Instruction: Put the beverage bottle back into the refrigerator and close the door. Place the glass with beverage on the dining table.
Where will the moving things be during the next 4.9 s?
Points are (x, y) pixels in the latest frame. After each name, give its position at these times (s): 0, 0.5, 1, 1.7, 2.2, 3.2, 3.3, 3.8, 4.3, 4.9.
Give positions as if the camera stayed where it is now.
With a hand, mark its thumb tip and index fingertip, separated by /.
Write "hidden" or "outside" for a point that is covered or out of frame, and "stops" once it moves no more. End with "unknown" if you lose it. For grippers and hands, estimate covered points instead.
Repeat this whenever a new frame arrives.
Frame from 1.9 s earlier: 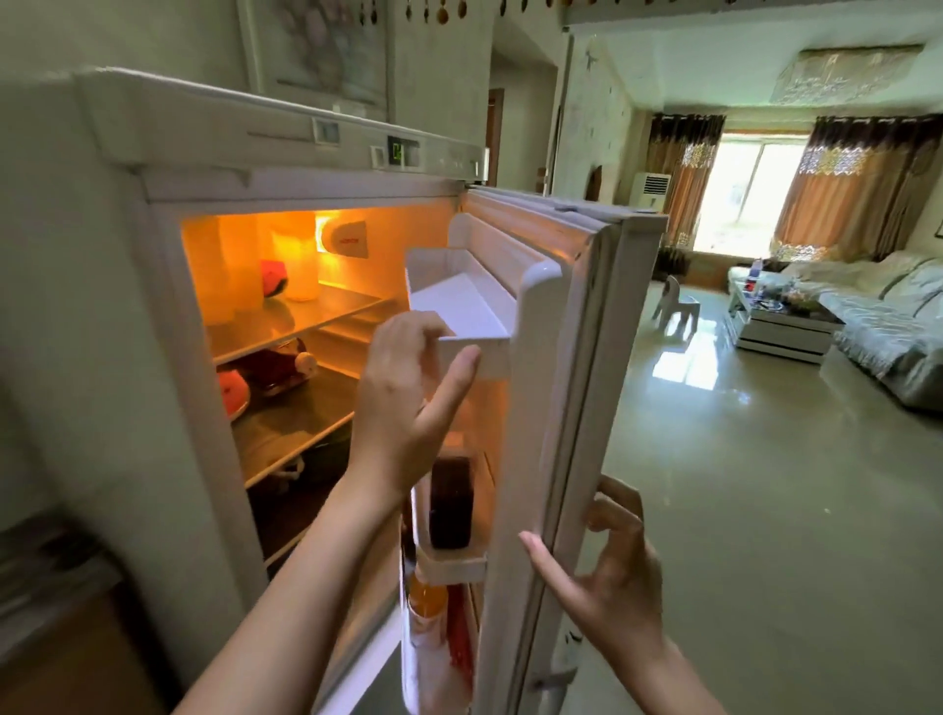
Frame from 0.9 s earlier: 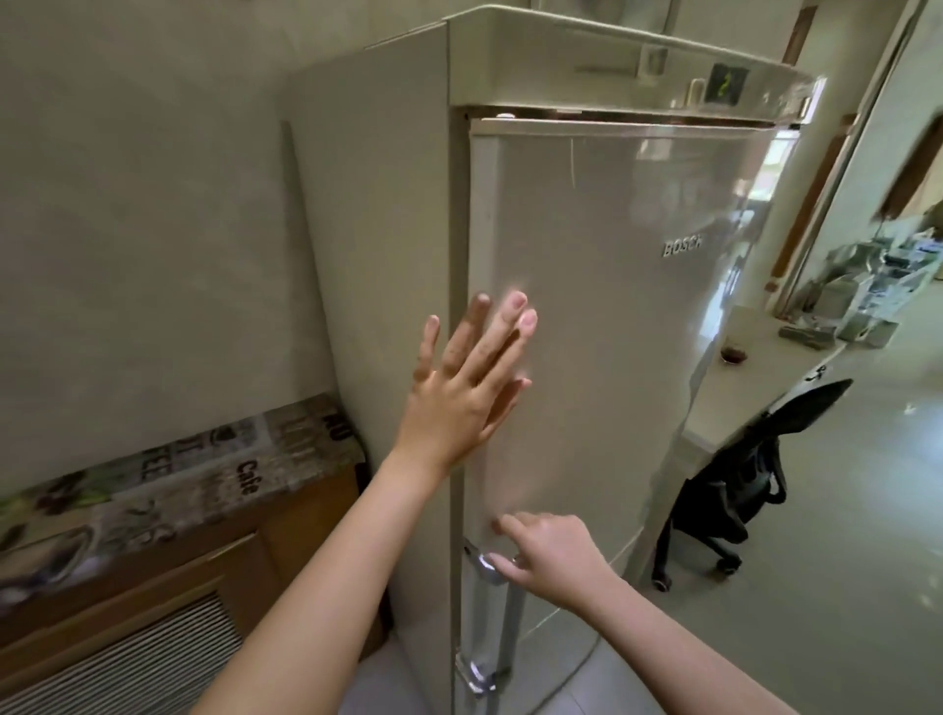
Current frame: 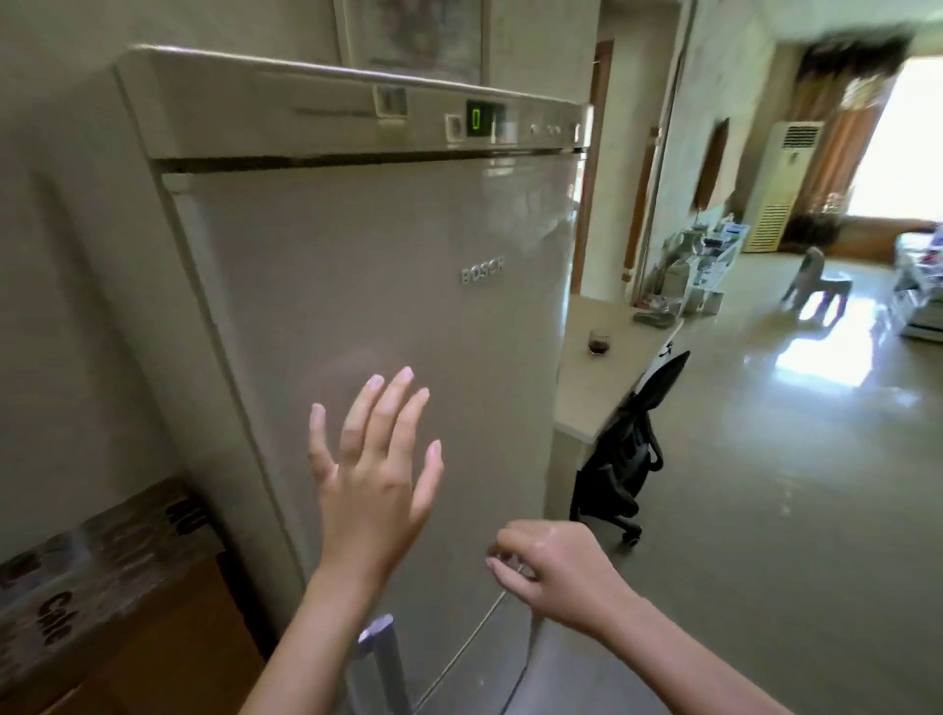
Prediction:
small glass of dark red beverage: (598, 342) (598, 342) (598, 342) (598, 342) (598, 342) (598, 341) (596, 344) (597, 343) (616, 327) (704, 370)
left hand: (425, 437)/(411, 390) (729, 485)/(700, 447) (725, 442)/(700, 426) (719, 350)/(701, 343) (666, 330)/(649, 327) (611, 349)/(597, 346) (610, 347)/(596, 346) (611, 338)/(598, 340) (639, 342)/(628, 345) (755, 399)/(750, 407)
right hand: (491, 563)/(503, 563) (847, 504)/(835, 502) (853, 450)/(840, 440) (765, 346)/(753, 339) (697, 318)/(684, 314) (604, 340)/(583, 331) (605, 344)/(582, 336) (605, 342)/(589, 339) (629, 328)/(607, 324) (722, 370)/(700, 370)

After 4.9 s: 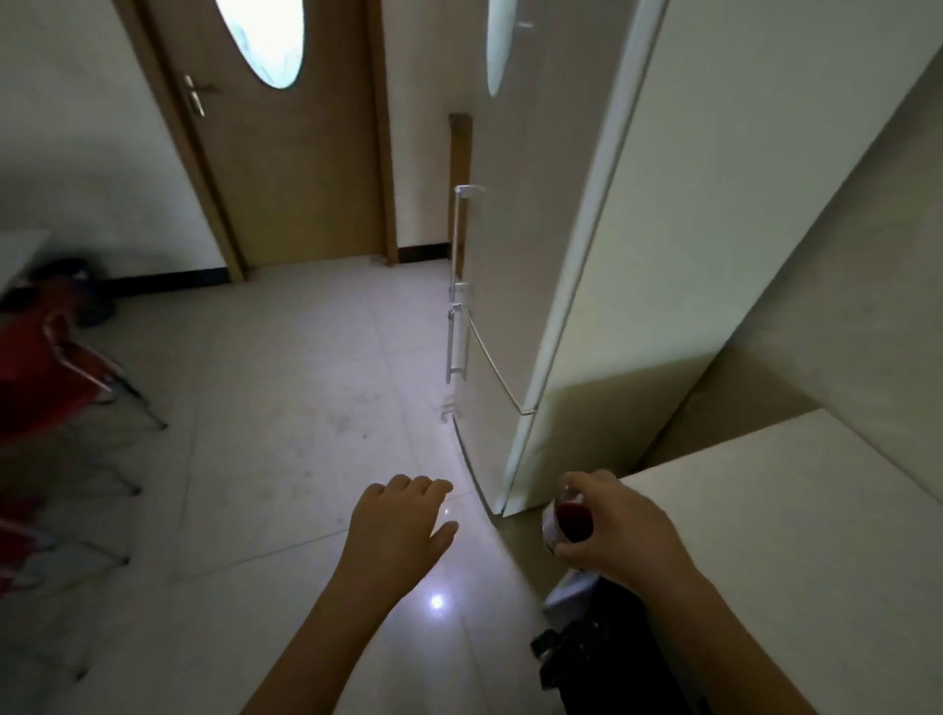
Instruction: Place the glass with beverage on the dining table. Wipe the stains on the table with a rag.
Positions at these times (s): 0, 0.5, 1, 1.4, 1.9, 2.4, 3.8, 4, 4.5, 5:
small glass of dark red beverage: (569, 523) (286, 452) (90, 376) outside outside outside outside outside hidden hidden
left hand: (458, 519)/(451, 481) (188, 552)/(165, 523) (14, 445)/outside outside outside outside outside outside outside outside
right hand: (548, 546)/(557, 477) (274, 471)/(265, 420) (97, 396)/(60, 374) outside outside outside outside outside outside outside

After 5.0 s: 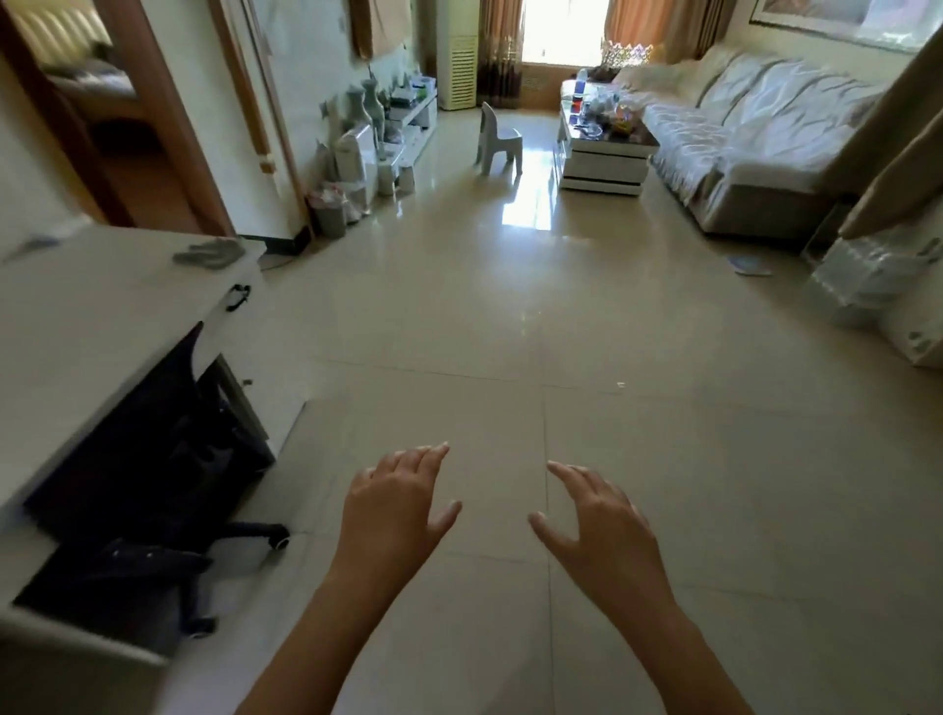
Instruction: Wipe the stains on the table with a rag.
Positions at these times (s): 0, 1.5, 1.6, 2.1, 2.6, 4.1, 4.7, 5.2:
gray-green rag: (211, 254) (211, 254) (211, 254) (211, 254) (214, 248) (71, 344) (39, 399) (95, 332)
left hand: (454, 524)/(435, 461) (114, 253)/(88, 239) (114, 254)/(90, 245) (145, 252)/(120, 254) (150, 266)/(136, 280) (5, 408)/outside outside (5, 411)/outside
right hand: (528, 510)/(546, 453) (152, 231)/(147, 217) (148, 231)/(145, 218) (185, 249)/(184, 242) (203, 256)/(193, 254) (40, 363)/(26, 354) (13, 427)/outside (55, 342)/(52, 331)

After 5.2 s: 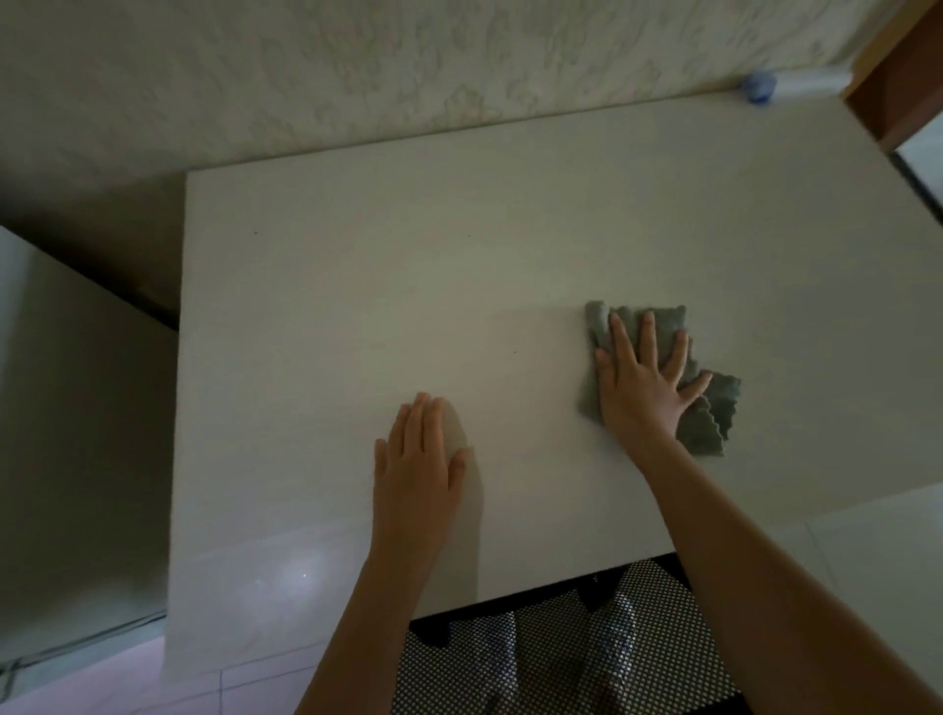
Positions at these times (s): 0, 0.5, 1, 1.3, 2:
gray-green rag: (654, 380) (557, 404) (694, 431) (593, 439) (906, 379)
left hand: (462, 445)/(433, 398) (518, 431)/(460, 388) (548, 428)/(488, 381) (565, 412)/(493, 374) (812, 390)/(789, 332)
right hand: (602, 351)/(618, 317) (510, 418)/(499, 374) (636, 403)/(660, 361) (540, 458)/(529, 412) (875, 373)/(852, 341)

